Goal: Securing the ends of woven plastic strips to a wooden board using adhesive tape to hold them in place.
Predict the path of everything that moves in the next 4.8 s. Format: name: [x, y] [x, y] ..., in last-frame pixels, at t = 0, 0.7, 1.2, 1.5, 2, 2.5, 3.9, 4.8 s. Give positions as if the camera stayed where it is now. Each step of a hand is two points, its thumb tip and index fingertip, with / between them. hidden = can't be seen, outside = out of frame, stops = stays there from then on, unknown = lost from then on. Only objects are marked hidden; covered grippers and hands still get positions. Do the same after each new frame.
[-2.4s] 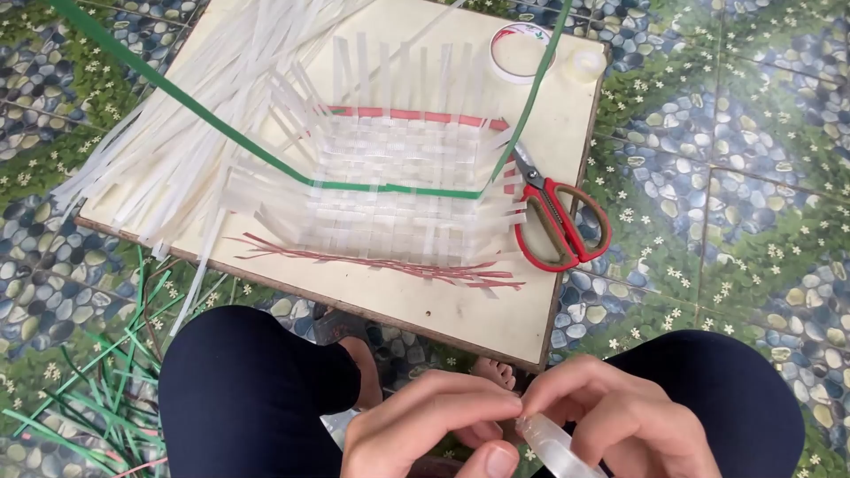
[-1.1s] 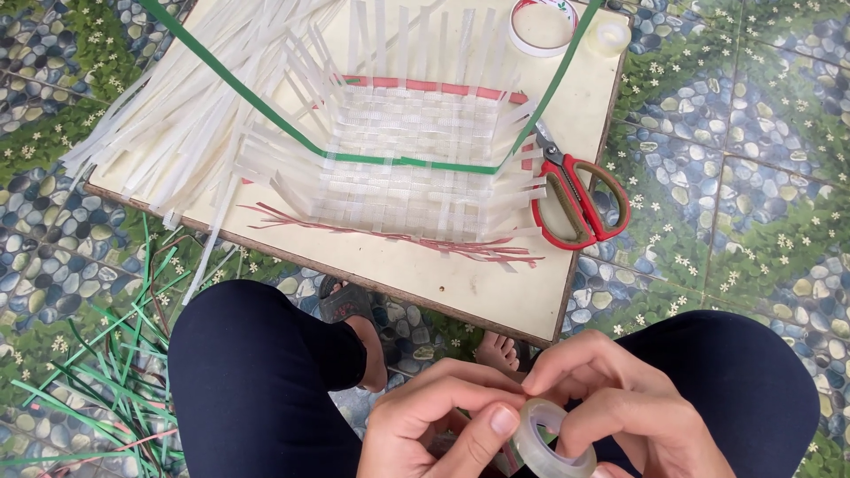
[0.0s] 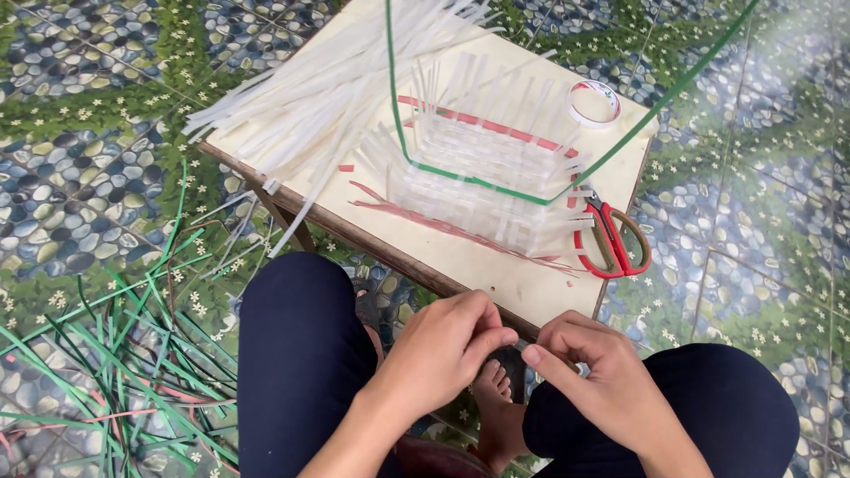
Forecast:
small clear tape roll: [552, 358] [584, 339] [591, 347] [592, 345] [606, 328] [594, 300] [603, 294] [602, 294]
left hand: [512, 332]/[488, 340] [495, 301]/[474, 309] [478, 293]/[461, 302] [477, 297]/[463, 304] [499, 317]/[477, 322] [494, 256]/[475, 263] [495, 245]/[481, 253] [494, 247]/[480, 255]
right hand: [528, 353]/[561, 379] [551, 336]/[599, 353] [549, 340]/[550, 342] [556, 336]/[554, 323] [569, 316]/[582, 307] [563, 274]/[560, 260] [568, 267]/[567, 258] [566, 268]/[568, 257]

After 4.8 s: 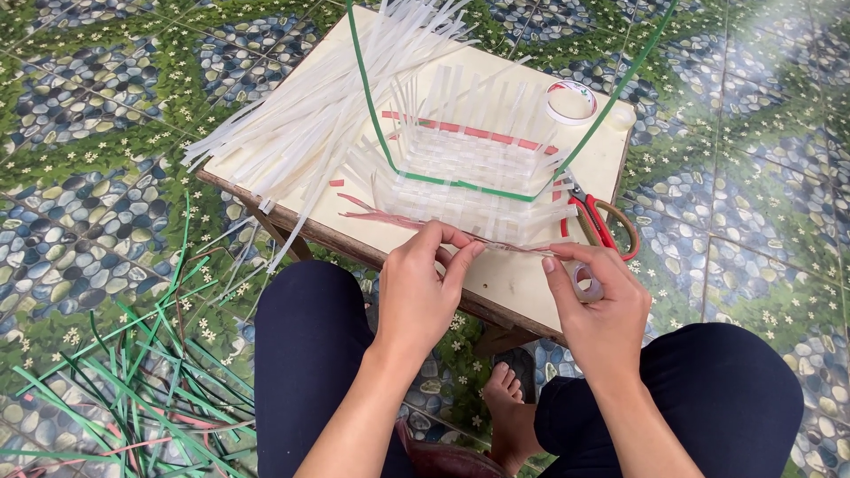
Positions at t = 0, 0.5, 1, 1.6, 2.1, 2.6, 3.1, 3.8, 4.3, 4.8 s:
small clear tape roll: [586, 281] [585, 285] [588, 318] [575, 323] [572, 325] stops
left hand: [477, 245]/[465, 254] [475, 253]/[463, 259] [476, 293]/[464, 301] [469, 297]/[456, 305] stops
right hand: [549, 260]/[549, 249] [550, 264]/[559, 249] [551, 303]/[566, 301] [537, 313]/[548, 320] [536, 316]/[547, 322] stops

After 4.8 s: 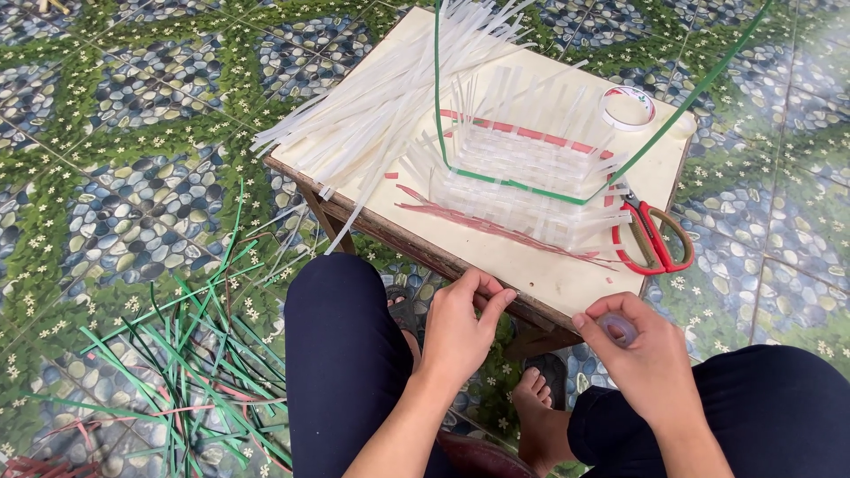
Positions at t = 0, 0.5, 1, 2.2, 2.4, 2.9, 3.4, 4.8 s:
small clear tape roll: [615, 329] [615, 330] [615, 330] [555, 334] [580, 323] [584, 337] [601, 335] [614, 328]
left hand: [511, 294]/[499, 300] [510, 293]/[499, 300] [511, 294]/[499, 300] [451, 273]/[444, 280] [447, 269]/[442, 276] [452, 270]/[447, 277] [451, 267]/[446, 275] [445, 213]/[432, 224]
right hand: [578, 319]/[588, 326] [579, 319]/[589, 327] [579, 320]/[589, 328] [531, 338]/[532, 325] [549, 317]/[565, 318] [554, 334]/[555, 323] [562, 327]/[578, 335] [589, 338]/[583, 316]

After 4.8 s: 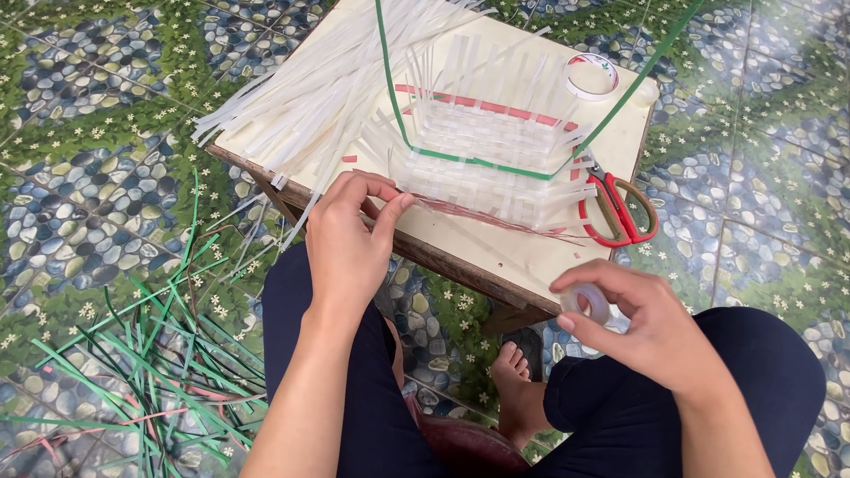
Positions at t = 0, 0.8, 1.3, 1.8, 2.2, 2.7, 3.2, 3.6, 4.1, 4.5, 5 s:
small clear tape roll: [584, 304] [613, 273] [600, 261] [596, 256] [595, 251] [595, 244] [597, 243] stops
left hand: [406, 196]/[392, 208] [395, 205]/[384, 214] [379, 200]/[370, 210] [376, 204]/[367, 214] [375, 199]/[366, 207] [378, 187]/[366, 197] [372, 190]/[370, 195] [371, 187]/[367, 194] [377, 176]/[372, 182] [379, 175]/[374, 177] [377, 178]/[381, 178]
right hand: [561, 316]/[554, 294] [587, 272]/[588, 258] [573, 257]/[590, 238] [572, 248]/[573, 233] [569, 240]/[571, 230] [568, 228]/[572, 227] [571, 223]/[573, 224] [567, 223]/[573, 224] [569, 222]/[571, 220] [569, 223]/[570, 223] [570, 224]/[575, 217]

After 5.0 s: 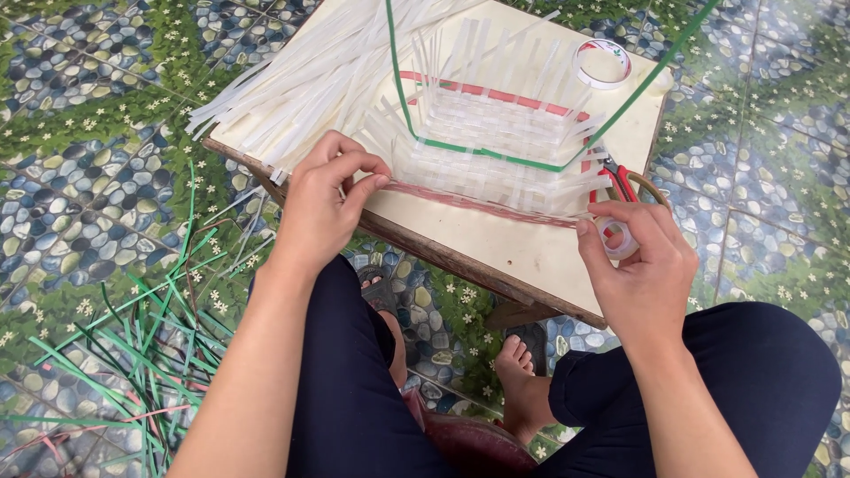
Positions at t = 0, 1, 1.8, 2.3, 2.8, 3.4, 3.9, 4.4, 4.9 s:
left hand: [382, 174]/[387, 174] [553, 209]/[565, 216] [540, 214]/[524, 209] [542, 207]/[521, 211] [525, 228]/[523, 199] [518, 206]/[495, 211] [487, 210]/[501, 175] [475, 196]/[491, 168] [463, 216]/[485, 142]

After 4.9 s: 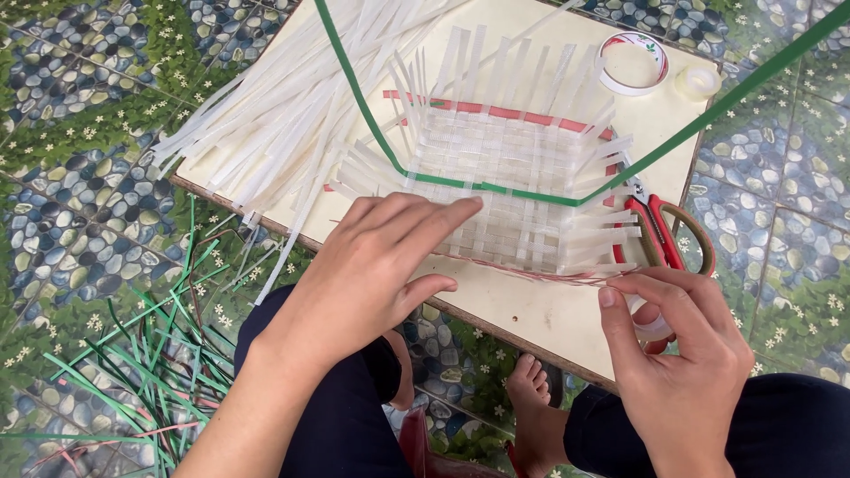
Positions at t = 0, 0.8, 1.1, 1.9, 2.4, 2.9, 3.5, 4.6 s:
small clear tape roll: [649, 316] [651, 319] [650, 319] [651, 320] [654, 322] [650, 334] [658, 336] [664, 278]
left hand: [449, 288]/[472, 205] [409, 259]/[428, 216] [399, 251]/[422, 216] [431, 259]/[449, 217] [421, 265]/[442, 208] [292, 359]/[278, 332] [578, 371]/[578, 357] [572, 285]/[575, 295]
right hand: [611, 287]/[613, 287] [612, 289]/[619, 286] [614, 292]/[616, 289] [615, 293]/[620, 287] [616, 293]/[618, 287] [608, 322]/[634, 302] [609, 337]/[649, 299] [656, 258]/[629, 256]

